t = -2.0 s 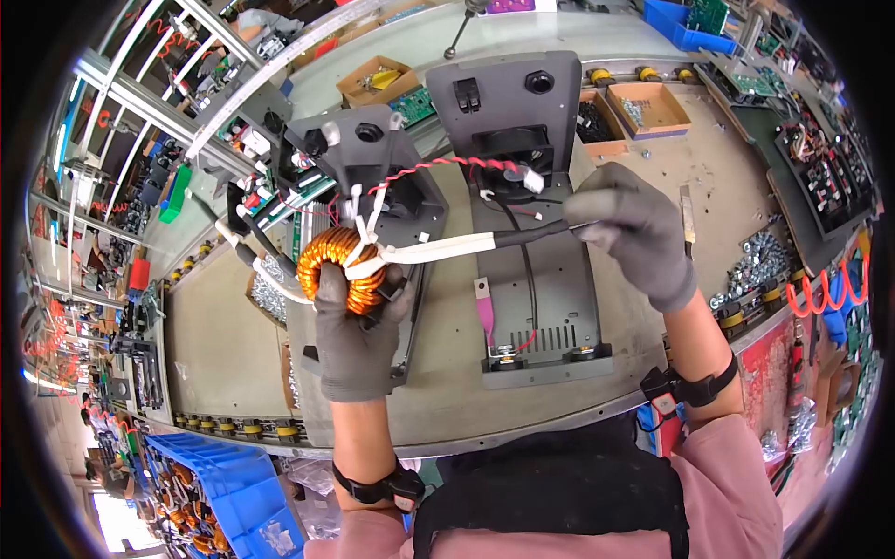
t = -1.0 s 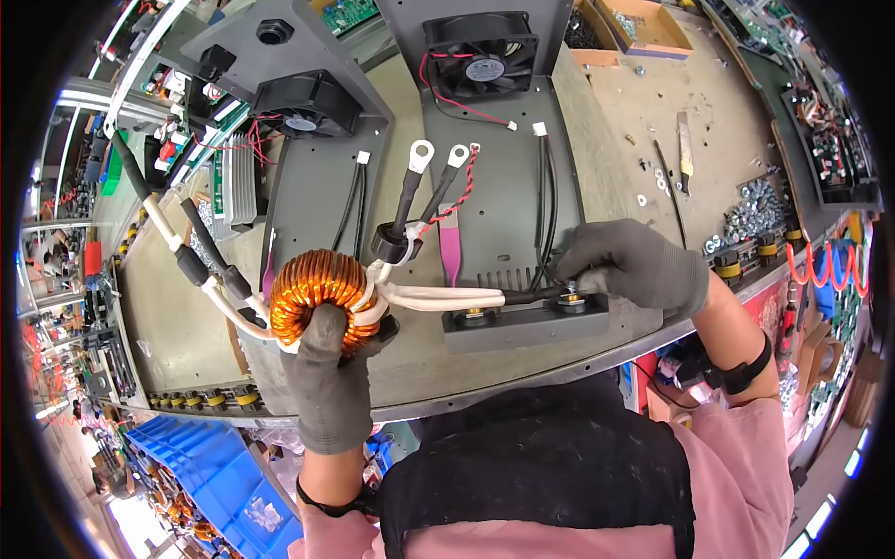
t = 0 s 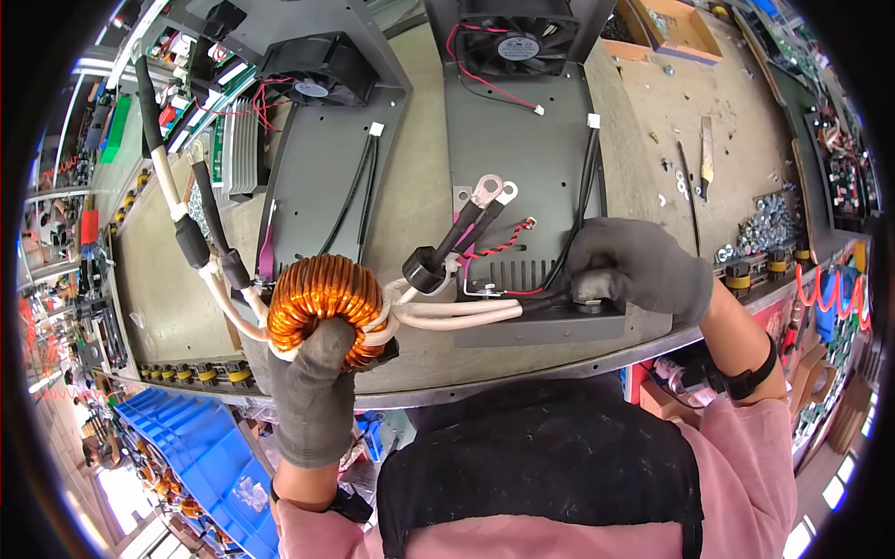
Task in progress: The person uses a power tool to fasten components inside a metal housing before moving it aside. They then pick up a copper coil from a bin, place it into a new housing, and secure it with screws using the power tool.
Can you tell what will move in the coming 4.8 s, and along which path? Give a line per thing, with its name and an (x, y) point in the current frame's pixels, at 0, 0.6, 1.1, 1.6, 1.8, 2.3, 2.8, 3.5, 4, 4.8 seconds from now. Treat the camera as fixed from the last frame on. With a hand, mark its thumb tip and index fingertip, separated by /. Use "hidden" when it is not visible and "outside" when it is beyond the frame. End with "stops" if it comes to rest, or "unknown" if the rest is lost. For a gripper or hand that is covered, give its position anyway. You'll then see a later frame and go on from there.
copper toroidal coil with leads: (327, 309) (326, 305) (329, 280) (772, 193) (834, 325) (826, 309) (662, 217) (539, 249) (553, 254) (626, 227)
black cable with white connector: (587, 196) (587, 196) (587, 196) (587, 196) (587, 196) (484, 175) (544, 293) (530, 360) stops
left hand: (335, 332)/(343, 280) (336, 331)/(343, 273) (336, 299)/(344, 253) (625, 340)/(655, 88) (736, 207)/(745, 157) (553, 274)/(565, 261) (486, 359)/(503, 322) (500, 272)/(516, 213) (527, 274)/(531, 221) (587, 244)/(619, 189)
right hand: (576, 291)/(585, 272) (590, 284)/(580, 276) (589, 280)/(580, 270) (759, 282)/(722, 90) (740, 391)/(702, 336) (704, 377)/(678, 357) (618, 292)/(590, 244) (579, 273)/(577, 230) (631, 286)/(621, 232) (742, 239)/(680, 124)

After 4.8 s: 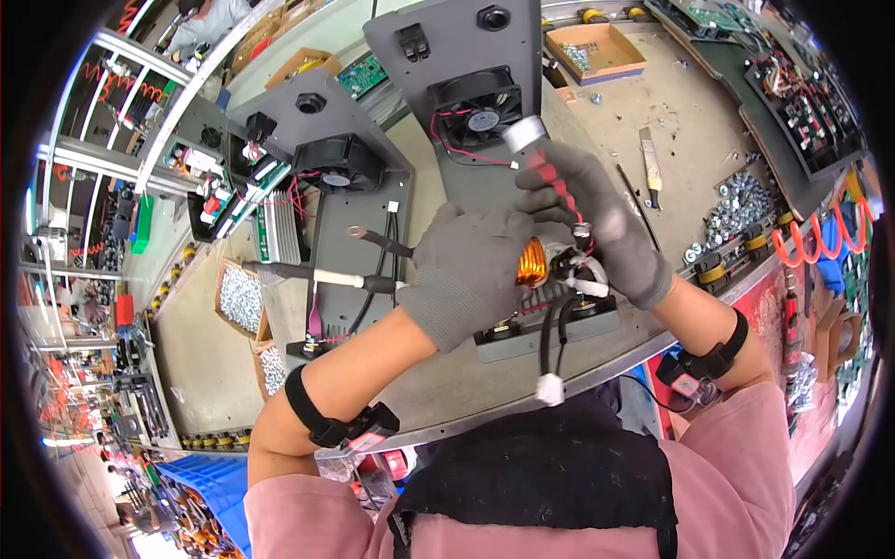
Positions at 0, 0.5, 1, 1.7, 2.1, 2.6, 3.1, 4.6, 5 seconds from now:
copper toroidal coil with leads: (530, 261) (552, 260) (563, 261) (579, 263) (579, 257) (555, 222) stops
gray metal housing with fan: (489, 177) (489, 177) (489, 177) (529, 171) (606, 163) (583, 129) stops
gray metal housing with fan: (357, 224) (357, 224) (357, 224) (357, 224) (357, 224) (357, 224) (357, 224) (357, 224) (376, 212)
black cable with white connector: (383, 266) (383, 266) (383, 266) (383, 266) (383, 266) (383, 266) (383, 266) (425, 245) (426, 229)
small silver bolt: hidden hidden hidden hidden hidden hidden hidden (424, 339) (399, 360)
left hand: (512, 283)/(523, 232) (549, 276)/(543, 247) (562, 262)/(569, 230) (587, 267)/(565, 222) (590, 266)/(602, 237) (339, 295)/(328, 254) (290, 350)/(275, 348) (318, 296)/(330, 307) (308, 316)/(326, 337)
right hand: (591, 237)/(539, 163) (538, 203)/(533, 208) (504, 246)/(481, 220) (632, 321)/(627, 287) (615, 317)/(607, 292) (719, 206)/(720, 194) (725, 205)/(723, 200) (431, 348)/(420, 330) (347, 356)/(328, 336)

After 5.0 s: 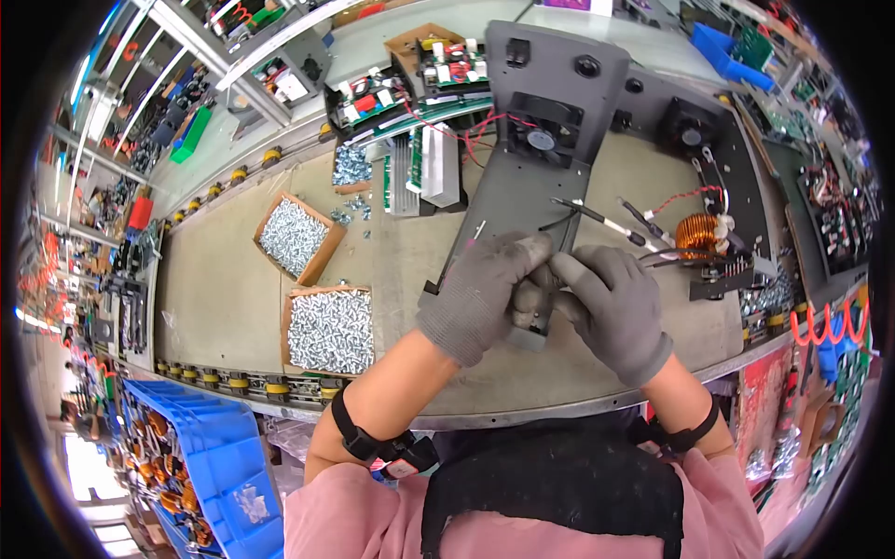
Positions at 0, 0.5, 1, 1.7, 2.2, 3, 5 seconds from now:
copper toroidal coil with leads: hidden hidden (174, 550) (194, 519) (96, 480) hidden (177, 42)
gray metal housing with fan: (529, 189) (482, 239) (531, 244) (543, 229) (549, 219) (597, 194) (584, 204)
black cable with white connector: (555, 224) (391, 253) (472, 310) (472, 323) (460, 331) (417, 312) (453, 237)
small silver bolt: (615, 308) (593, 324) hidden hidden hidden (523, 300) (655, 173)
left hand: (542, 238)/(545, 268) (392, 248)/(442, 211) (192, 507)/(192, 476) (207, 540)/(193, 525) unknown
right hand: (557, 295)/(562, 264) (590, 332)/(582, 316) (577, 293)/(545, 285) (585, 303)/(554, 298) (582, 310)/(549, 300) (533, 302)/(511, 288) (662, 187)/(613, 143)

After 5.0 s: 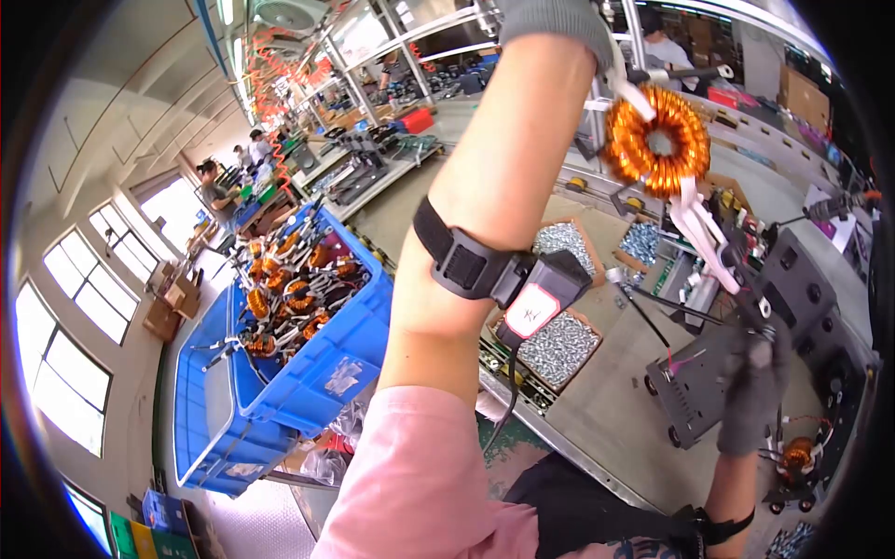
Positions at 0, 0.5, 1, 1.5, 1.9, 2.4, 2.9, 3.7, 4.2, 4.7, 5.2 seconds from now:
copper toroidal coil with leads: (657, 141) (589, 279) (535, 277) (593, 285) (665, 330) (678, 344) (662, 356) (681, 351) (689, 343) (802, 457) (777, 505)
gray metal housing with fan: (734, 356) (734, 356) (734, 356) (733, 352) (731, 377) stops
black cable with white connector: (654, 310) (654, 310) (654, 310) (654, 310) (654, 310) (654, 310) (654, 310) (654, 310) (654, 310) (654, 310) (715, 421)
small silver bolt: (768, 331) (757, 247) (710, 264) (719, 384) (714, 437) (698, 456) (698, 456) (697, 456) (697, 456) hidden hidden
left hand: outside (530, 165)/(550, 172) (521, 279)/(565, 265) (585, 274)/(590, 270) (655, 328)/(654, 317) (670, 346)/(661, 333) (651, 359)/(645, 344) (648, 358)/(644, 342) (686, 359)/(688, 332) (731, 404)/(736, 386) (754, 357)/(761, 361)
right hand: (765, 333)/(759, 309) (758, 247)/(745, 231) (710, 261)/(703, 242) (671, 384)/(679, 370) (699, 453)/(707, 436) (698, 464)/(699, 449) (691, 454)/(697, 454) (699, 454)/(695, 451) (769, 408)/(779, 382) (748, 462)/(727, 471) (706, 491)/(711, 480)

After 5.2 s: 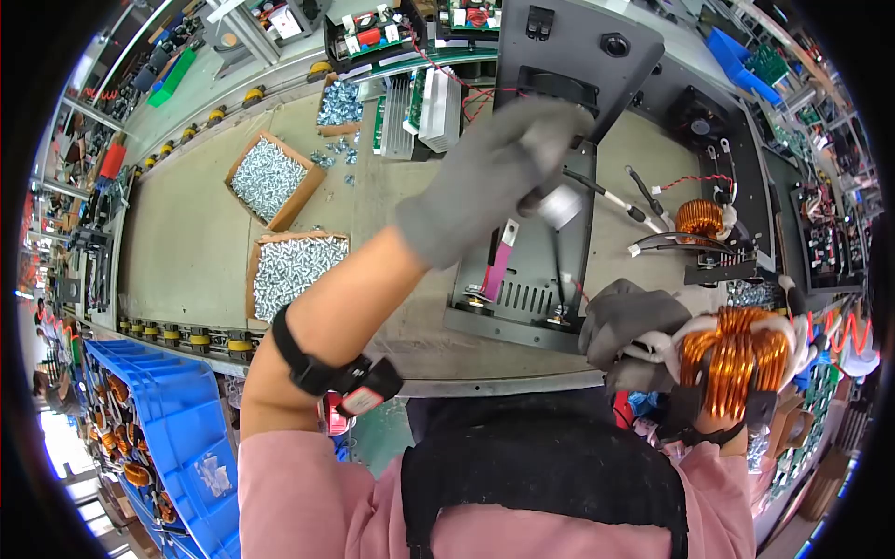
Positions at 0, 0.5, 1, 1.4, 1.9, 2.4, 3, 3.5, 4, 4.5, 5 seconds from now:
copper toroidal coil with leads: (736, 359) (603, 257) (583, 266) (553, 264) (563, 273) (554, 276) (539, 280) (563, 242) (545, 239) stops
gray metal housing with fan: (545, 182) (545, 182) (545, 182) (545, 182) (545, 182) (545, 182) (558, 162) (618, 186) (605, 208) stops
red and black power screwdriver: hidden hidden hidden hidden hidden hidden hidden hidden hidden (767, 393) (785, 389)
black cable with white connector: (558, 254) (479, 329) (444, 333) stops
left hand: (562, 162)/(578, 155) (444, 380)/(455, 360) (529, 278)/(567, 235) (521, 276)/(545, 230) (537, 282)/(556, 243) (570, 271)/(580, 230) (519, 284)/(552, 243) (543, 263)/(570, 201) (328, 234)/(319, 220) (304, 277)/(302, 250) (290, 256)/(292, 251)
right hand: (605, 388)/(602, 366) (578, 301)/(579, 268) (572, 301)/(590, 280) (666, 254)/(661, 225) (655, 276)/(640, 196) (536, 249)/(534, 199) (642, 96)/(651, 65) (617, 92)/(621, 86) (686, 270)/(695, 223) (765, 413)/(768, 395) (784, 392)/(786, 381)

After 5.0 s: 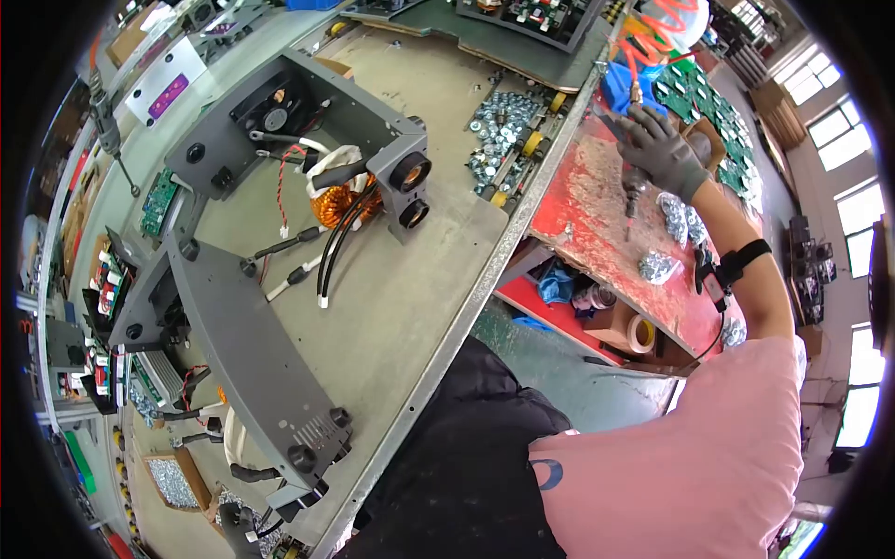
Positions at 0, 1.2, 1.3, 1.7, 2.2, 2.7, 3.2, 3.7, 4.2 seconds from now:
copper toroidal coil with leads: (227, 397) (227, 397) (227, 397) (227, 397) (227, 397) (227, 397) (227, 397) (244, 413) (260, 448)
gray metal housing with fan: (231, 335) (231, 335) (231, 335) (231, 335) (231, 335) (231, 335) (231, 335) (231, 335) (219, 357)
red and black power screwdriver: (635, 157) (421, 379) (367, 434) (335, 497) (345, 523) (345, 545) (363, 527) (414, 414) (428, 406)
left hand: (232, 508)/(230, 504) (227, 531)/(223, 525) (229, 540)/(222, 532) (219, 557)/(218, 534) (253, 551)/(258, 532) outside outside (245, 441)/(212, 397) (264, 459)/(245, 427)
right hand: (638, 159)/(626, 150) (446, 448)/(430, 360) (399, 503)/(382, 408) outside/(356, 458) outside/(354, 509) outside/(343, 528) outside/(365, 511) (465, 469)/(417, 402) (464, 460)/(418, 396)

